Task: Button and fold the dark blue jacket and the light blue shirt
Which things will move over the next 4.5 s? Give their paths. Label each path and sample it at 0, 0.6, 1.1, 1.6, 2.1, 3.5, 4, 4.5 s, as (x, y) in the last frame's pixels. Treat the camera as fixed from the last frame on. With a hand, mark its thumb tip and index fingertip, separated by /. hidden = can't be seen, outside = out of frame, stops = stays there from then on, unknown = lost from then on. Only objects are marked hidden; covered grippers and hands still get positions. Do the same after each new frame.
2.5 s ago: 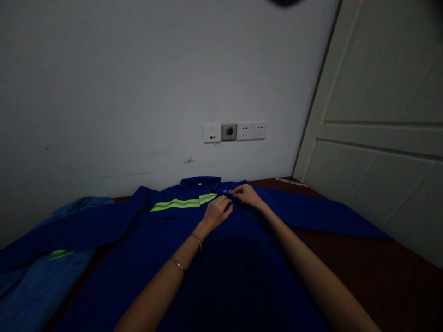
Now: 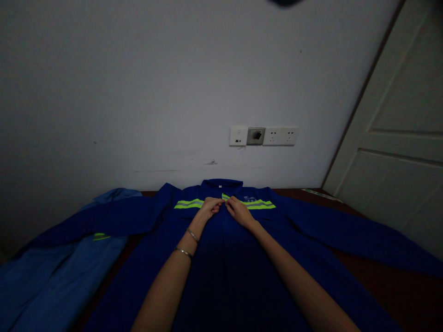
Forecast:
dark blue jacket with reflective stripes: (224, 244) (223, 245) (224, 245) (227, 252) (227, 259) stops
left hand: (225, 201)/(220, 203) (221, 205)/(223, 206) (217, 204)/(220, 204) (230, 237)/(224, 235) (227, 231)/(223, 236) (226, 237)/(228, 236) (231, 238)/(232, 238) (226, 236)/(230, 236)
right hand: (227, 205)/(226, 206) (225, 204)/(226, 203) (231, 204)/(231, 200) (234, 205)/(231, 201) (232, 242)/(230, 240) (232, 235)/(230, 236) (230, 235)/(232, 237) (230, 236)/(233, 239)

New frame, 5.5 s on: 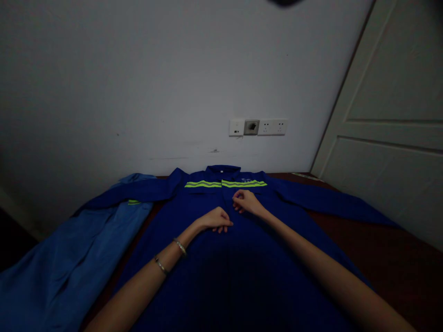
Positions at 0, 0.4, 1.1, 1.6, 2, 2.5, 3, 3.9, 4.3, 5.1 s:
dark blue jacket with reflective stripes: (227, 221) (228, 229) (227, 235) (229, 235) (228, 238) (229, 240) stops
left hand: (235, 225)/(227, 230) (229, 224)/(226, 228) (234, 227)/(225, 230) (232, 221)/(226, 224) (224, 230)/(226, 229) (229, 231)/(231, 228) (226, 236)/(227, 233) (226, 233)/(231, 233) stops
right hand: (234, 201)/(233, 200) (236, 231)/(231, 228) (233, 232)/(231, 229) (234, 228)/(231, 229) (233, 228)/(230, 228) (231, 234)/(232, 231) (234, 235)/(235, 235) stops

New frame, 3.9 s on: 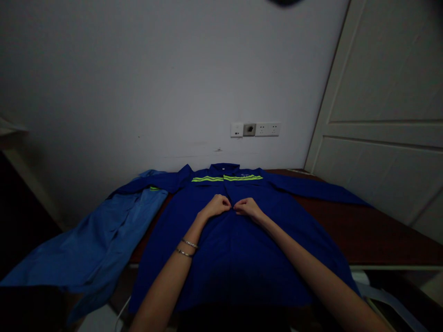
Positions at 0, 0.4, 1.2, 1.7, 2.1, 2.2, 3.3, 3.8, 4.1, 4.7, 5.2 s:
dark blue jacket with reflective stripes: (230, 213) (231, 213) (231, 212) (231, 212) (231, 212) (231, 212) (230, 211) (229, 205) (227, 200) stops
left hand: (228, 207)/(232, 208) (228, 207)/(232, 208) (230, 207)/(232, 207) (229, 208)/(232, 209) (229, 207)/(232, 208) (229, 207)/(232, 208) (220, 207)/(219, 198) (217, 203)/(215, 195) (216, 197)/(215, 191) (231, 210)/(228, 213) (228, 213)/(226, 215)
right hand: (235, 208)/(235, 208) (235, 207)/(235, 208) (235, 207)/(237, 207) (235, 208)/(236, 208) (236, 208)/(237, 207) (236, 208)/(237, 206) (240, 205)/(239, 201) (236, 206)/(237, 197) (235, 199)/(236, 192) (234, 212)/(229, 212) (234, 217)/(230, 214)

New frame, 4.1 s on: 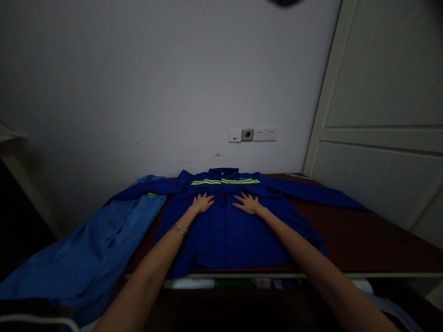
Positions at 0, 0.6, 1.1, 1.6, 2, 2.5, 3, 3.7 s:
left hand: (214, 202)/(214, 196) (230, 215)/(226, 219) (227, 218)/(225, 221) (226, 213)/(224, 216) (229, 214)/(224, 216) (223, 217)/(225, 216) (222, 219)/(225, 222) (228, 215)/(231, 211)
right hand: (234, 205)/(234, 197) (233, 217)/(228, 218) (232, 223)/(229, 220) (230, 219)/(228, 218) (229, 218)/(228, 217) (231, 219)/(227, 219) (228, 218)/(228, 218) (230, 211)/(232, 213)

